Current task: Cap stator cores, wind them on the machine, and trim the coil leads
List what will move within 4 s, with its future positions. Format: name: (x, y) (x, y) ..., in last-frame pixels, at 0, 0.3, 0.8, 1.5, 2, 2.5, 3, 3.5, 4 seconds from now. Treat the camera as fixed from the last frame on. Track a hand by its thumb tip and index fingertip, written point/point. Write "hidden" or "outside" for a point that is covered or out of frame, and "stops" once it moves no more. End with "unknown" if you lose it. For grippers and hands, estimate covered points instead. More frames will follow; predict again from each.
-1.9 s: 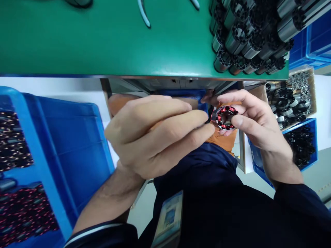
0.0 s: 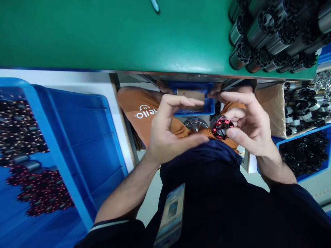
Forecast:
stator with red windings: (221, 127) (216, 131) (208, 124) (205, 127) (203, 130) (209, 138) (217, 142) (215, 136) (224, 138)
left hand: (214, 138)/(201, 110) (225, 142)/(230, 115) (221, 136)/(211, 109) (230, 134)/(206, 120) (217, 123)/(216, 128) (219, 146)/(226, 137) (216, 141)/(224, 136) (218, 141)/(225, 135) (217, 138)/(229, 139)
right hand: (222, 141)/(222, 98) (213, 144)/(210, 103) (232, 122)/(237, 106) (209, 128)/(208, 120) (216, 133)/(215, 132) (222, 144)/(222, 142) (218, 144)/(233, 150) (220, 148)/(234, 150) (226, 146)/(235, 148)

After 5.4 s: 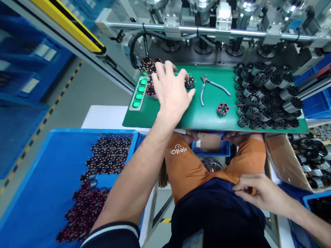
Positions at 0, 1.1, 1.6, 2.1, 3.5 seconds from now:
stator with copper windings: (189, 83) (244, 149) (239, 158) (237, 163) (222, 160)
left hand: (193, 81)/(179, 89) (217, 165)/(214, 164) (227, 152)/(225, 157) (223, 155)/(221, 159) (234, 161)/(227, 153)
right hand: (235, 194)/(236, 197) (245, 151)/(240, 142) (240, 162)/(240, 149) (237, 170)/(236, 151) (228, 160)/(226, 155)

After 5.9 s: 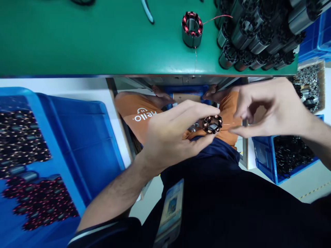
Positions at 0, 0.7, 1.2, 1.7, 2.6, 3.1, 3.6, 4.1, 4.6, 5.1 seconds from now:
stator with copper windings: (212, 124) (214, 121) (170, 48) outside stops
stator with red windings: outside outside outside outside (218, 105) (229, 100) (218, 110) (210, 113) (206, 115) (205, 117)
left hand: (212, 128)/(219, 115) (211, 125)/(222, 127) (186, 61)/(179, 57) outside unknown
right hand: (227, 133)/(242, 124) (226, 137)/(230, 135) (228, 119)/(231, 120) (219, 135)/(220, 136) (212, 108)/(208, 91) (225, 106)/(220, 83) (212, 122)/(210, 91) (204, 125)/(204, 98) (203, 127)/(201, 91) (237, 87)/(237, 89)

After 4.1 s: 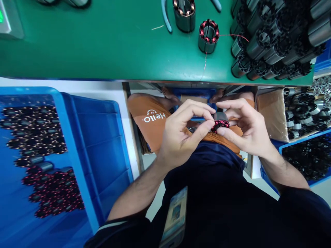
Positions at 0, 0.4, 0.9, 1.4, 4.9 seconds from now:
stator with red windings: (219, 123) (216, 126) (215, 128) (217, 122) (225, 131)
left hand: (216, 122)/(213, 125) (223, 150)/(207, 108) (223, 128)/(223, 119) (242, 132)/(223, 112) (221, 131)/(227, 135)
right hand: (213, 135)/(214, 107) (213, 138)/(213, 101) (250, 101)/(250, 102) (230, 130)/(231, 128) (234, 144)/(236, 142)

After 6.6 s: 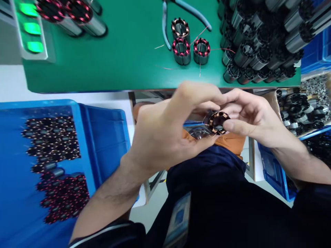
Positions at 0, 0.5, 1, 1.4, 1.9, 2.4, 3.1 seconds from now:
stator with copper windings: (218, 122) (225, 124) (221, 121) (227, 120) (220, 127) (219, 127) (203, 122)
right hand: (219, 130)/(211, 107) (224, 126)/(215, 116) (223, 120)/(212, 114) (224, 130)/(224, 109) (220, 142)/(216, 119) (220, 138)/(216, 107) (214, 131)/(217, 120)

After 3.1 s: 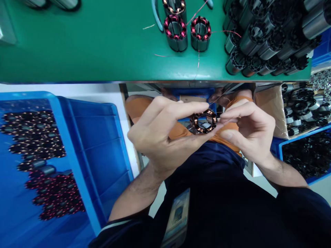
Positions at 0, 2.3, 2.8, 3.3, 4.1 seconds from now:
stator with copper windings: (204, 121) (227, 148) (216, 131) (214, 131) (222, 132)
left hand: (222, 125)/(207, 107) (213, 154)/(236, 160) (219, 134)/(222, 132) (219, 134)/(224, 128) (221, 134)/(218, 132)
right hand: (216, 133)/(219, 119) (230, 156)/(228, 153) (238, 140)/(245, 131) (234, 131)/(253, 129) (223, 146)/(235, 145)

